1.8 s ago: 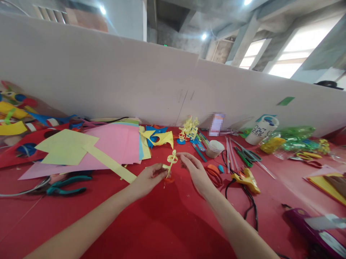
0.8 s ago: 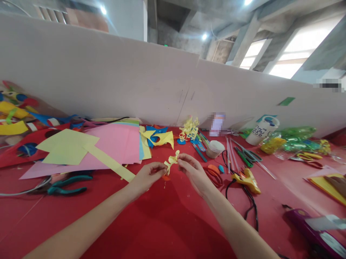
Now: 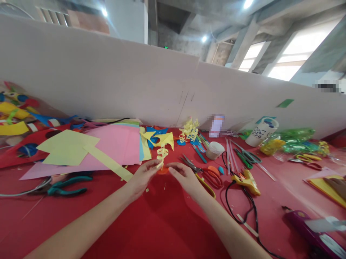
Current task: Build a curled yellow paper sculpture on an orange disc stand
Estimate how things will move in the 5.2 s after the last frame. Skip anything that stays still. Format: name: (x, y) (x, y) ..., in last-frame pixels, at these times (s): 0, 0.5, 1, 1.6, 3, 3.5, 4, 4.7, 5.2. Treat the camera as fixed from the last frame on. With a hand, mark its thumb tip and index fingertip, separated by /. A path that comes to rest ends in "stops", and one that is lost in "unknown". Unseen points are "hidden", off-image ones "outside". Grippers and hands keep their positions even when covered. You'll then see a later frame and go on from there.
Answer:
curled yellow paper sculpture on orange disc: (162, 159) (168, 165) (169, 166) (165, 164) hidden (175, 126) (174, 127) (175, 124) (175, 124)
left hand: (164, 164)/(164, 164) (166, 171)/(167, 172) (167, 173)/(169, 174) (164, 170)/(164, 171) (166, 171)/(167, 173) stops
right hand: (170, 168)/(166, 167) (179, 160)/(175, 156) (184, 155)/(178, 159) (165, 173)/(165, 169) unknown

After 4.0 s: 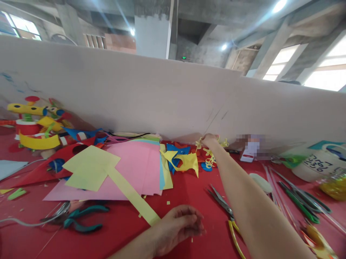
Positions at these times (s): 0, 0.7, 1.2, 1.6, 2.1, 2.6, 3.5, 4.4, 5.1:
curled yellow paper sculpture on blue disc: (208, 163) (208, 163) (208, 163) (209, 158) (212, 158) (214, 156) (215, 164) stops
left hand: (199, 217)/(199, 217) (199, 216)/(200, 217) (199, 215)/(200, 216) (199, 216)/(200, 216) (198, 215)/(200, 217) (197, 214)/(201, 216) (199, 216)/(200, 216) (195, 209)/(194, 238) (198, 218)/(198, 211)
right hand: (200, 141)/(201, 139) (213, 128)/(214, 132) (213, 170)/(214, 167) (207, 164)/(208, 165) (207, 163)/(209, 165) (211, 163)/(212, 166) (213, 172)/(216, 171) (238, 189)/(254, 226) (203, 192)/(182, 190)

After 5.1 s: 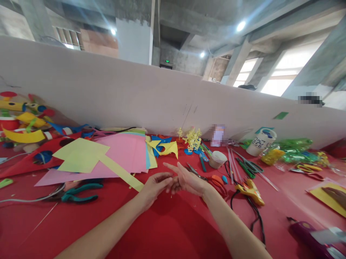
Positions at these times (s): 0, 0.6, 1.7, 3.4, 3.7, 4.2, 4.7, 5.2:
long yellow paper strip: (122, 172) (122, 172) (130, 173) (115, 189) (116, 189) (110, 197) (110, 198) (122, 206)
plain orange disc: (217, 179) (217, 179) (217, 179) (213, 177) (206, 157) (173, 178) stops
left hand: (173, 178)/(174, 176) (175, 186)/(168, 197) (146, 193)/(152, 184) (145, 193)/(151, 187) (145, 193)/(151, 187) (146, 193)/(149, 188) (145, 198)/(151, 192) (151, 208)/(156, 199)
right hand: (177, 162)/(163, 165) (171, 170)/(170, 169) (170, 185)/(164, 186) (217, 175)/(214, 175) (210, 160)/(205, 159) (178, 175)/(176, 172) (155, 200)/(154, 198) (162, 211)/(162, 202)

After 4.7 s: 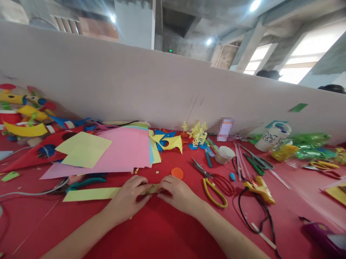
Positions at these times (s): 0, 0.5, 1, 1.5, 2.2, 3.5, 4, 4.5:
long yellow paper strip: (112, 193) (125, 201) (137, 201) (139, 202) (138, 200) (130, 164) stops
small yellow paper sheet: (76, 145) (76, 145) (76, 145) (76, 145) (76, 145) (76, 145) (81, 152) (80, 164)
left hand: (148, 194)/(154, 188) (154, 204)/(160, 195) (156, 208)/(159, 203) (156, 203)/(161, 203) (154, 201)/(155, 204) (98, 147)/(102, 143) (94, 154)/(98, 148) (93, 152)/(91, 153)
right hand: (159, 196)/(157, 194) (166, 207)/(165, 198) (174, 207)/(174, 203) (175, 208)/(174, 203) (175, 204)/(174, 204) (178, 197)/(170, 192) stops

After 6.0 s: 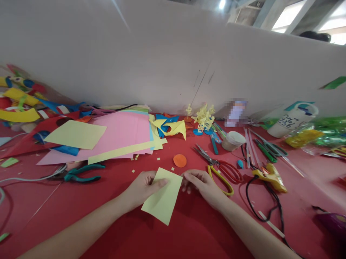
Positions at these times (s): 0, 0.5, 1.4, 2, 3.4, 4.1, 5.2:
small yellow paper sheet: (162, 196) (163, 196) (162, 197) (162, 196) (162, 198) (163, 202) (160, 204)
left hand: (169, 181)/(174, 183) (169, 181)/(173, 186) (170, 182)/(168, 192) (170, 182)/(169, 190) (170, 182)/(167, 193) stops
right hand: (184, 174)/(182, 185) (183, 177)/(179, 184) (181, 179)/(179, 184) (180, 178)/(179, 184) (180, 180)/(180, 184) (181, 179)/(180, 186) (178, 185)/(179, 189)

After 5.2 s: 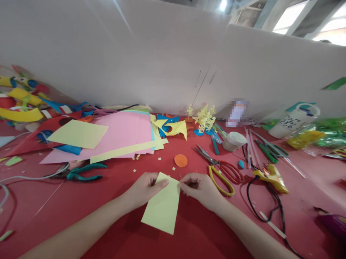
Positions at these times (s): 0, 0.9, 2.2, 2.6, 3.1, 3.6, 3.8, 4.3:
small yellow paper sheet: (162, 203) (163, 202) (163, 170) stops
left hand: (172, 180)/(170, 192) (170, 179)/(169, 190) (172, 178)/(178, 178) (168, 173)/(175, 178) (170, 177)/(175, 176) stops
right hand: (179, 184)/(180, 189) (180, 182)/(181, 187) (181, 178)/(180, 182) (180, 181)/(179, 180) (182, 177)/(180, 181) (180, 179)/(182, 183) (184, 174)/(182, 184) (181, 179)/(181, 182)

